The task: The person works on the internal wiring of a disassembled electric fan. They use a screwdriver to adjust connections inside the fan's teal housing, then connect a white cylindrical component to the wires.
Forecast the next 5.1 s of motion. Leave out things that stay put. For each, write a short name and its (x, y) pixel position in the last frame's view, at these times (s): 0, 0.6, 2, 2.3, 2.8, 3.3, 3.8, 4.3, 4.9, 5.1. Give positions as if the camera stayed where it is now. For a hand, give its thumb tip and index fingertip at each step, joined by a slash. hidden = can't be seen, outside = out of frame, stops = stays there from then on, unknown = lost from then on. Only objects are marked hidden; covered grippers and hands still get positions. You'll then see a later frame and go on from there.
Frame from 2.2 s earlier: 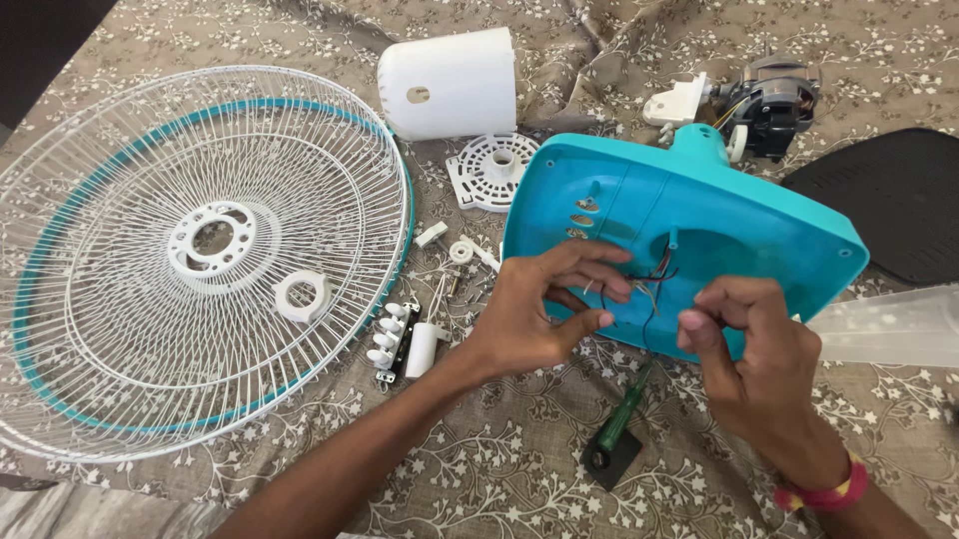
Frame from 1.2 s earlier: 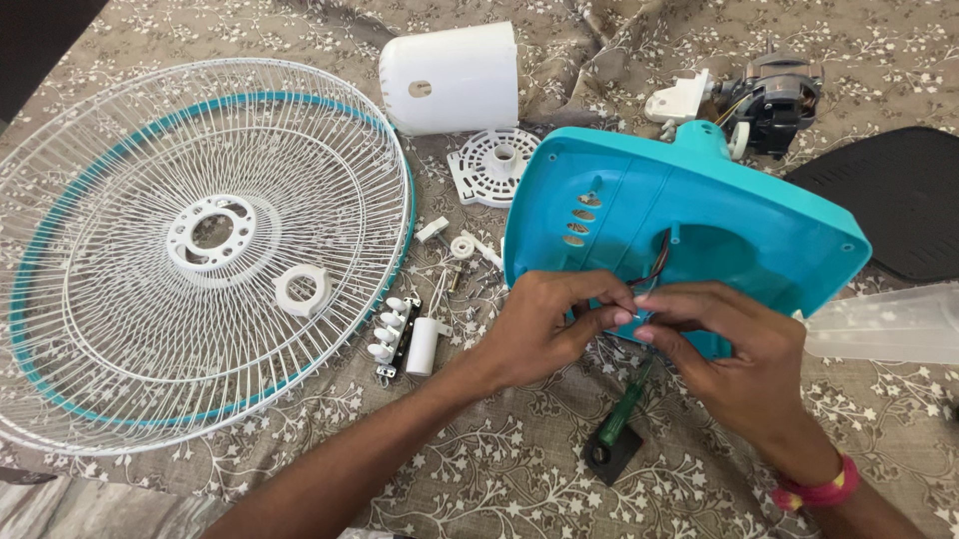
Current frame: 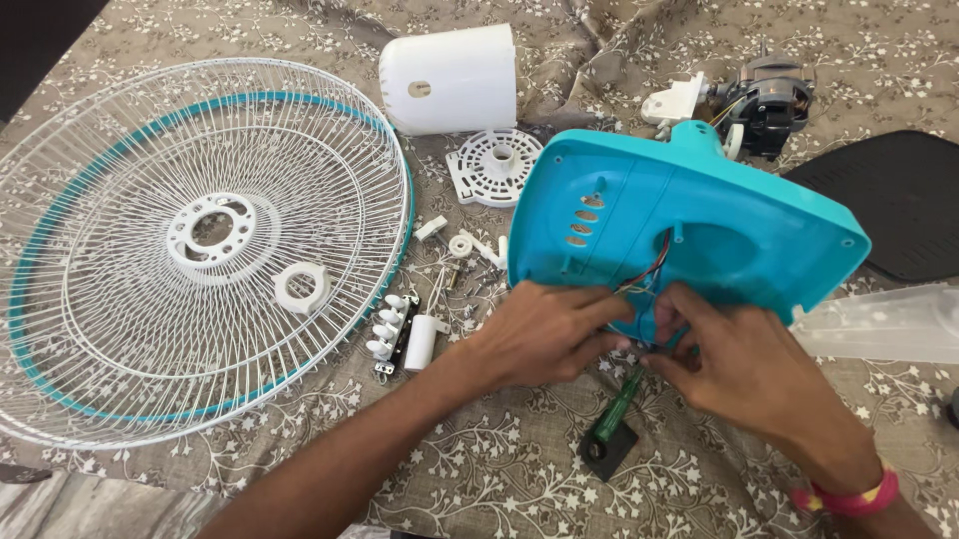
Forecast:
teal fan base housing: (683, 235) (683, 235) (683, 235) (683, 235) (686, 237) (696, 221) (704, 211) stops
white cylindrical capacitor: (423, 341) (423, 341) (423, 341) (423, 341) (463, 326) (517, 305) (612, 297) (618, 324) (621, 344) (615, 358)
bundle of colored wires: (649, 280) (653, 280) (672, 286) stops
left hand: (621, 351)/(620, 323) (617, 329)/(616, 298) (559, 244)/(571, 237) (450, 252)/(466, 236) (444, 315)/(432, 301) (505, 299)/(511, 293) (585, 291)/(620, 279) (588, 330)/(652, 260) (645, 353)/(641, 341) (606, 371)/(618, 361)
right hand: (645, 361)/(662, 317) (647, 398)/(640, 381) (682, 325)/(704, 324) (673, 325)/(677, 308) (667, 358)/(661, 322) (667, 340)/(664, 308) (686, 326)/(684, 300) (659, 327)/(663, 290) (660, 330)/(659, 322) (657, 361)/(647, 350)

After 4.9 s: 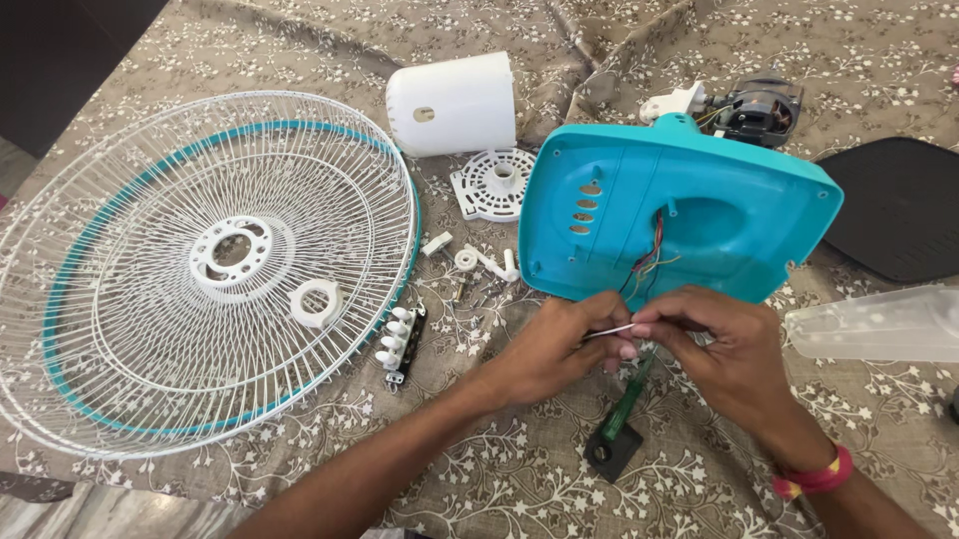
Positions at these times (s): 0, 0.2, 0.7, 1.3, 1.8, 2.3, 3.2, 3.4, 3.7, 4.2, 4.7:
white cylindrical capacitor: (607, 338) (602, 353) (594, 339) (597, 313) (600, 325) (613, 325) hidden hidden hidden hidden hidden
left hand: (631, 349)/(627, 338) (595, 368)/(606, 358) (591, 322)/(597, 308) (589, 298)/(602, 284) (603, 304)/(611, 276) (624, 300)/(628, 292) (627, 313)/(622, 305) (629, 315)/(625, 304) (627, 315)/(625, 306) (631, 321)/(625, 311) (621, 323)/(625, 320)
right hand: (644, 326)/(643, 319) (643, 356)/(633, 347) (643, 334)/(642, 291) (640, 307)/(634, 295) (640, 306)/(636, 296) (641, 306)/(637, 295) (660, 310)/(644, 303) (662, 318)/(644, 306) (659, 316)/(647, 310) (646, 320)/(649, 310) (656, 315)/(647, 324)

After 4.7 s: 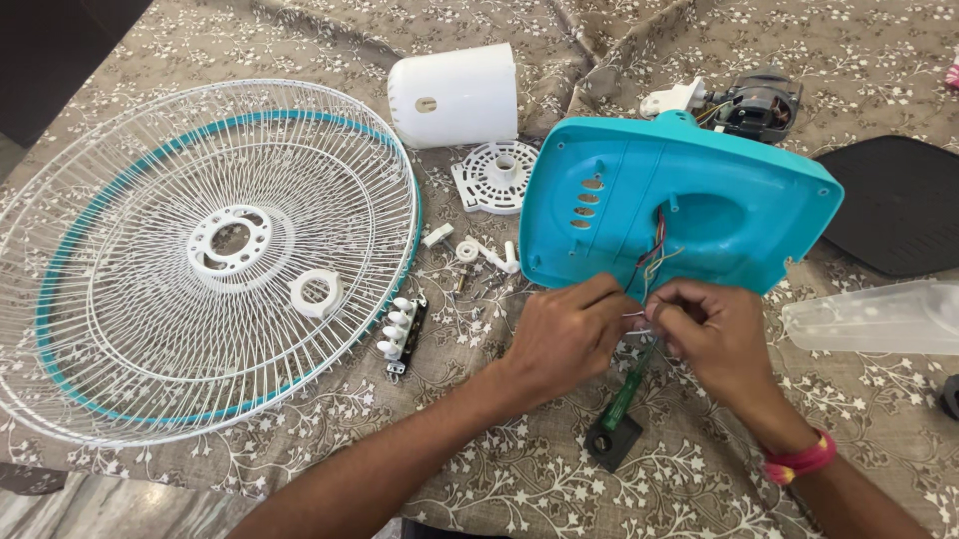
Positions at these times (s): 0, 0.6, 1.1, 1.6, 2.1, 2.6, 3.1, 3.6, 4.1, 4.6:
left hand: (624, 315)/(628, 312) (618, 324)/(630, 315) (625, 321)/(632, 311) (634, 317)/(630, 303) (628, 322)/(631, 306) (630, 319)/(629, 305) (634, 315)/(626, 307) (621, 301)/(621, 291) (633, 309)/(626, 303) (633, 312)/(626, 305)
right hand: (657, 308)/(648, 317) (657, 310)/(646, 323) (666, 316)/(657, 305) (654, 317)/(656, 301) (655, 313)/(657, 302) (652, 316)/(654, 298) (646, 311)/(641, 314) (644, 307)/(640, 296) (650, 303)/(640, 301) (649, 305)/(641, 308)

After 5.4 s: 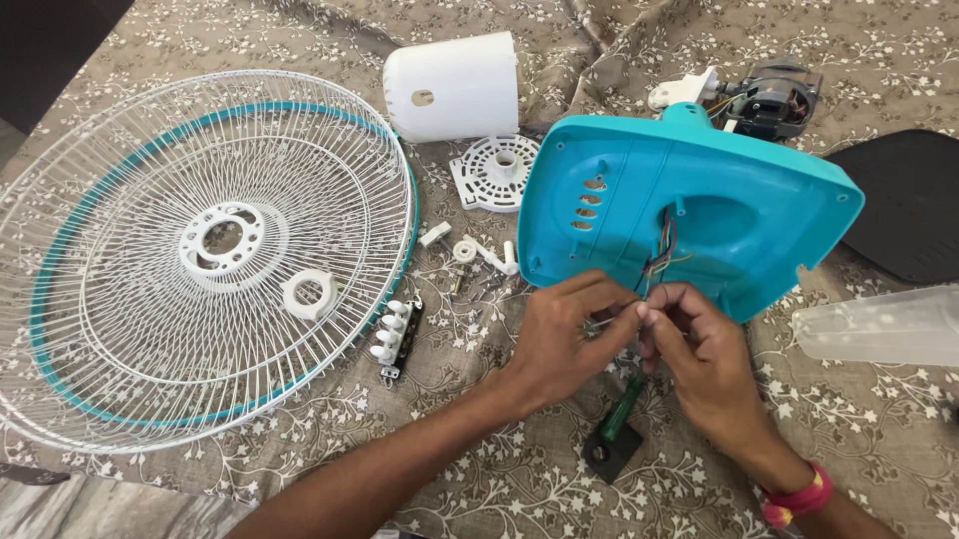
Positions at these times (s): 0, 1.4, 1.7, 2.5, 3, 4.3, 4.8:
left hand: (639, 311)/(636, 304) (638, 307)/(637, 307) (642, 310)/(637, 306) (638, 306)/(642, 310) (642, 319)/(648, 329) (653, 346)/(649, 302) (650, 332)/(646, 304)
right hand: (649, 314)/(642, 318) (650, 319)/(645, 305) (655, 318)/(654, 310) (658, 317)/(663, 309) (672, 334)/(658, 313) (670, 320)/(669, 320) (673, 320)/(670, 307)

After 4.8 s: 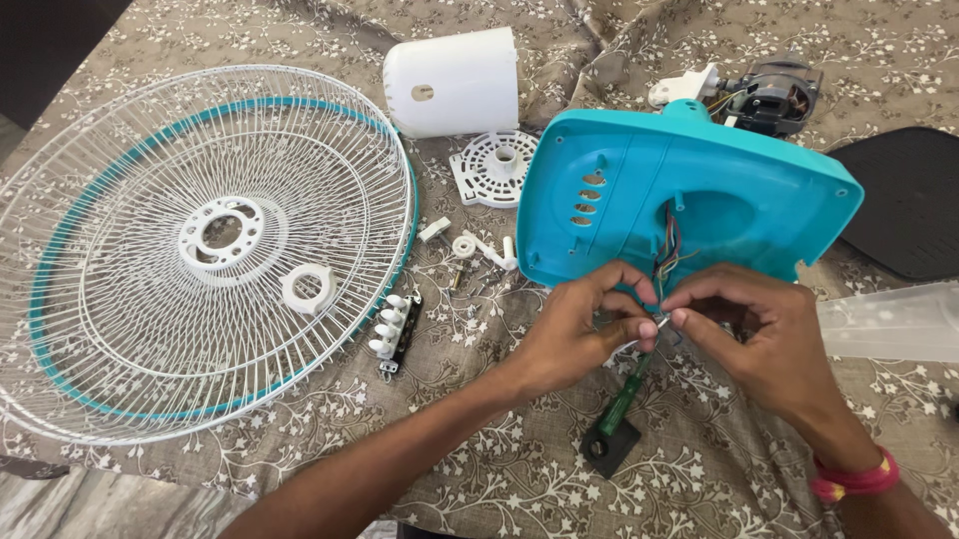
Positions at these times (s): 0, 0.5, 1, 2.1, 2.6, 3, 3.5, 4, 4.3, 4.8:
white cylindrical capacitor: hidden hidden (601, 349) (609, 351) (618, 353) (628, 355) hidden hidden hidden hidden
left hand: (653, 328)/(649, 300) (657, 320)/(654, 316) (645, 308)/(653, 314) (662, 317)/(685, 290) (683, 315)/(683, 311) (692, 318)/(688, 312) (681, 310)/(676, 296) (656, 311)/(678, 301) (646, 304)/(666, 295) (665, 312)/(669, 300)
right hand: (676, 316)/(672, 303) (672, 316)/(674, 301) (657, 319)/(661, 296) (677, 315)/(691, 307) (703, 311)/(715, 303) (701, 309)/(712, 305) (698, 304)/(709, 298) (693, 307)/(677, 318) (704, 304)/(692, 298) (701, 314)/(701, 302)

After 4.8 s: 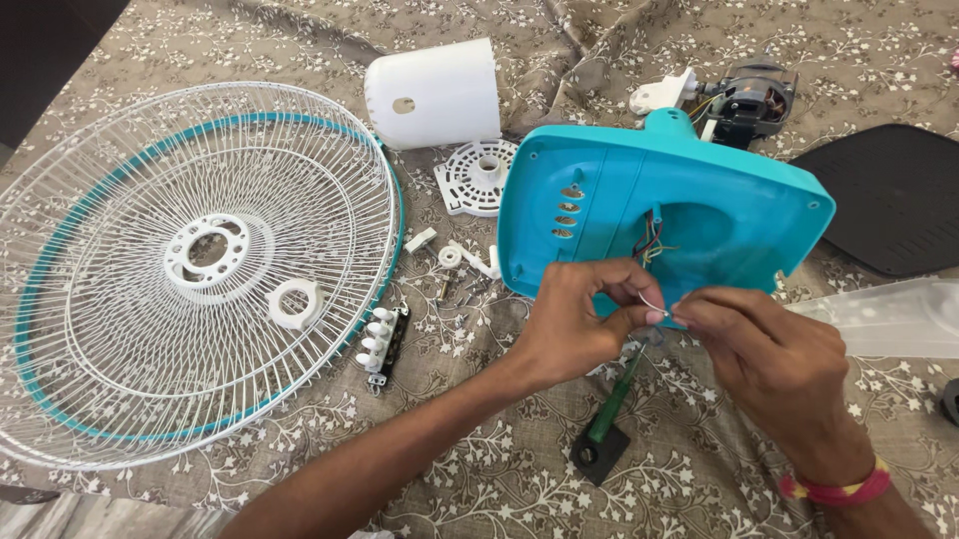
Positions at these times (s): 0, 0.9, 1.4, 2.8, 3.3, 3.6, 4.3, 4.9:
left hand: (653, 316)/(658, 304) (658, 315)/(655, 303) (642, 314)/(651, 305) (632, 309)/(655, 303) (649, 309)/(654, 296) (647, 310)/(657, 298) (658, 310)/(660, 297) (643, 313)/(663, 300)
right hand: (690, 318)/(688, 306) (689, 315)/(701, 302) (681, 308)/(665, 319) (688, 301)/(661, 320) (672, 312)/(684, 301) (676, 315)/(668, 322) (678, 314)/(691, 304) (684, 313)/(667, 327)

